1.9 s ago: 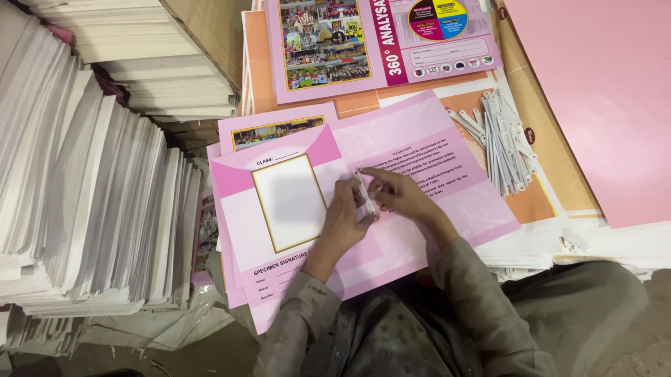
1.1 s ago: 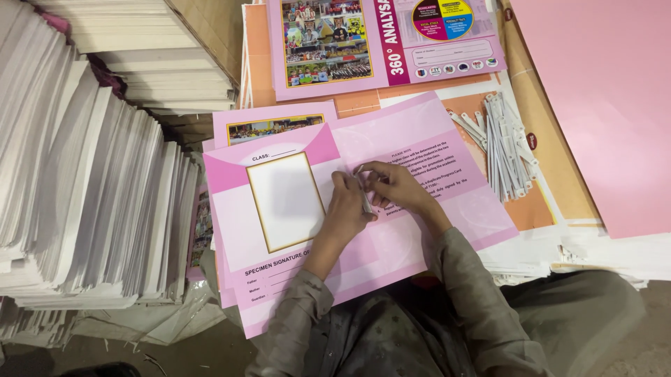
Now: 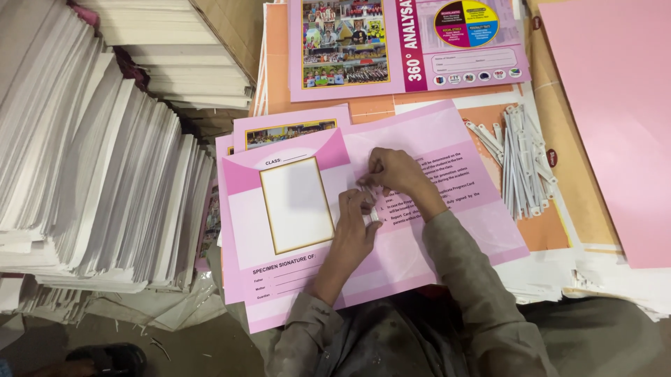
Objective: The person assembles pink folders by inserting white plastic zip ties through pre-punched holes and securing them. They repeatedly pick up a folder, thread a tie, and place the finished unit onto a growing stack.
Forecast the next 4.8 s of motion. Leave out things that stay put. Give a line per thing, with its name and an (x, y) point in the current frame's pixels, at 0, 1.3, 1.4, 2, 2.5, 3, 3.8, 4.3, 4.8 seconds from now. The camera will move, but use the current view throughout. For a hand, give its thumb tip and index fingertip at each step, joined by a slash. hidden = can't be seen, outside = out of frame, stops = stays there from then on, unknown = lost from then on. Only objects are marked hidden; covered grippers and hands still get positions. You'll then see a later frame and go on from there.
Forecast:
left hand: (381, 222)/(367, 192) (370, 210)/(360, 175) (370, 208)/(359, 175) (368, 208)/(357, 180) (370, 204)/(358, 178) (373, 207)/(356, 178) (367, 201)/(357, 180) (367, 195)/(359, 182) (370, 204)/(363, 180)
right hand: (364, 181)/(376, 176) (372, 186)/(375, 177) (370, 182)/(378, 176) (376, 200)/(378, 195) (379, 208)/(378, 203) (374, 206)/(376, 194) (376, 208)/(372, 198) (373, 197)/(369, 192) (385, 211)/(383, 203)

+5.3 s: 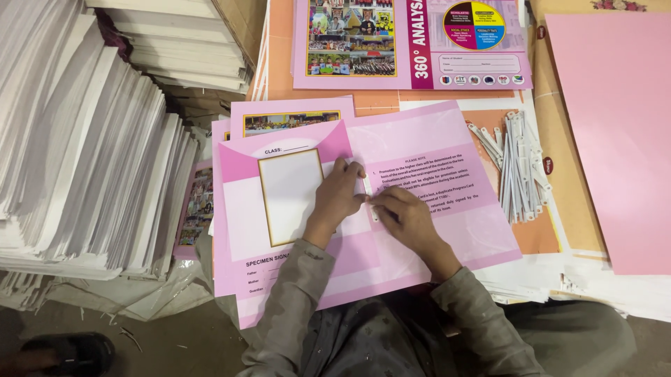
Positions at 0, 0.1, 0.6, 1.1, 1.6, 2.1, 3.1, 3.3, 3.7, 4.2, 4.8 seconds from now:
pink printed folder: (365, 209) (366, 208) (369, 203) (373, 202) (374, 205) (377, 223) (297, 244) (295, 229) (305, 205) stops
pink printed folder: (416, 34) (416, 34) (416, 34) (416, 34) (416, 34) (416, 34) (416, 34) (416, 34) (416, 34) (426, 12) (430, 24)
left hand: (369, 199)/(362, 174) (367, 198)/(361, 175) (372, 200)/(363, 175) (369, 208)/(358, 169) (365, 201)/(357, 171) (364, 191)/(357, 168) (182, 194)/(195, 180) (310, 199)/(322, 180) (357, 144)/(365, 145) (366, 147)/(370, 149) (369, 145)/(372, 149)
right hand: (377, 210)/(372, 202) (375, 209)/(372, 202) (382, 205)/(378, 198) (378, 213)/(378, 205) (378, 209)/(378, 202) (480, 238)/(513, 224) (306, 262)/(329, 213) (307, 244)/(328, 201) (419, 155)/(418, 148) (421, 88)/(418, 76) (425, 58)/(432, 59)

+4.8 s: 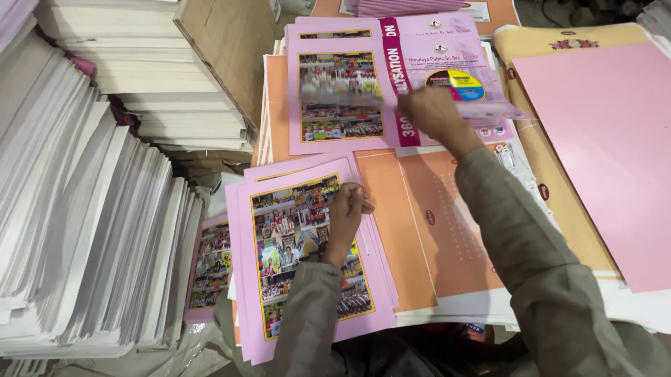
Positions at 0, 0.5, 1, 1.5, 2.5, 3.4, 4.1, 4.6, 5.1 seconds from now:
pink printed folder: (401, 84) (497, 135) (352, 245) (359, 236) (357, 244) (369, 259) (376, 255) stops
thin white plastic tie: hidden hidden hidden hidden hidden (468, 196) (428, 212) (421, 214) (421, 214)
left hand: (360, 190)/(363, 193) (349, 206)/(342, 190) (313, 269)/(293, 229) (410, 302)/(412, 272) (311, 217)/(293, 165) (318, 245)/(299, 202) (321, 243)/(302, 197) stops
right hand: (401, 109)/(407, 110) (545, 195)/(572, 176) (392, 317)/(399, 265) (361, 324)/(360, 283) (453, 255)/(447, 229) (493, 214)/(476, 196) (455, 222)/(436, 210) (449, 228)/(433, 214) (451, 227)/(434, 213)

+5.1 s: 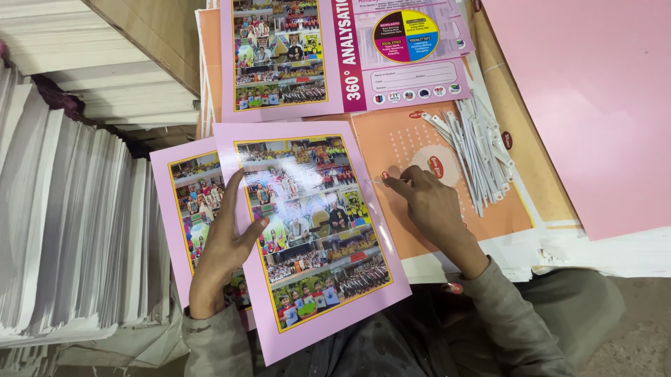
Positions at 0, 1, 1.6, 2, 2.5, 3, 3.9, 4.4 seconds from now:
pink printed folder: (311, 232) (318, 229) (314, 217) (304, 219) (305, 221) (304, 222) (345, 213) (368, 197)
thin white plastic tie: (375, 181) (362, 187) (356, 181) (376, 228) (383, 202) (382, 207) (364, 186) (355, 176)
left hand: (267, 222)/(241, 171) (277, 216)/(248, 165) (278, 213)/(252, 160) (265, 205)/(241, 151) (265, 207)/(243, 152) (267, 199)/(240, 149) (371, 227)/(350, 176) (361, 180)/(347, 157)
right hand: (408, 193)/(389, 180) (364, 187)/(365, 183) (361, 181)/(357, 173) (387, 246)/(381, 234) (375, 210)/(377, 209) (371, 216)/(380, 218) (416, 219)/(422, 203) (441, 259)/(438, 239)

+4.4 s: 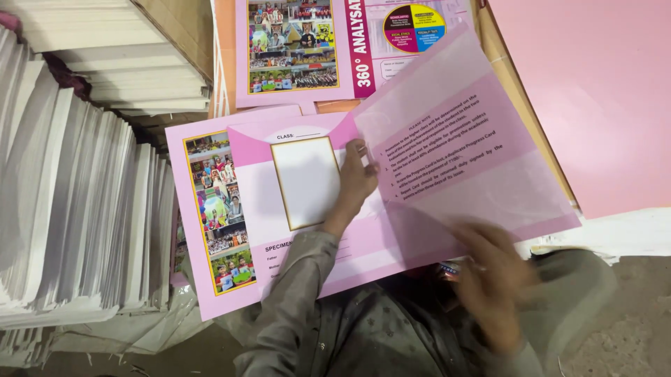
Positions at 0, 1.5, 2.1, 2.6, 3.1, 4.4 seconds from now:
pink printed folder: (383, 183) (383, 189) (381, 186) (383, 182) (337, 190) (343, 198)
thin white plastic tie: (371, 162) (380, 169) (396, 204) (390, 182) (344, 180) (351, 198)
left hand: (377, 167)/(364, 144) (381, 175)/(367, 141) (373, 156)/(368, 134) (380, 155)/(375, 140) (346, 155)/(345, 141) (352, 165)/(347, 163)
right hand: (465, 232)/(463, 212) (374, 144)/(378, 144) (416, 213)/(406, 191) (400, 191)/(400, 187) (356, 203)/(355, 196) (432, 182)/(429, 177)

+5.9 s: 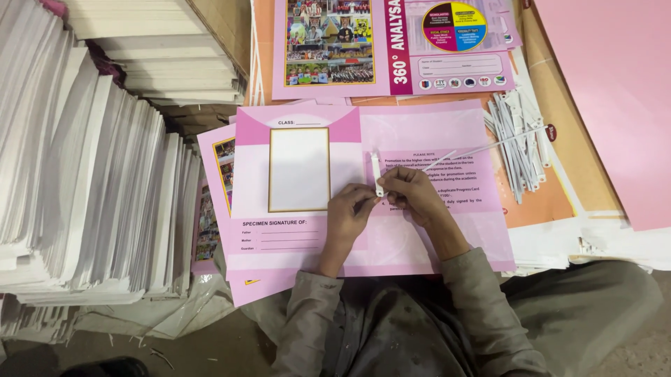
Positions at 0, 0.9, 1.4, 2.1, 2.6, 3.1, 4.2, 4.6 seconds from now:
white plastic fastener bar: (377, 175) (369, 181) (367, 185) (371, 183) stops
left hand: (378, 199)/(375, 195) (371, 204)/(366, 181) (366, 209)/(368, 187) (370, 202)/(371, 154) (366, 201)/(369, 150) (366, 192)/(372, 152) (369, 194)/(371, 159) (370, 194)/(370, 162)
right hand: (383, 181)/(386, 184) (491, 163)/(480, 159) (369, 175)/(370, 156) (377, 199)/(372, 161) (379, 194)/(377, 177) (379, 198)/(373, 184) (372, 182)/(374, 165) (374, 178)/(373, 167)

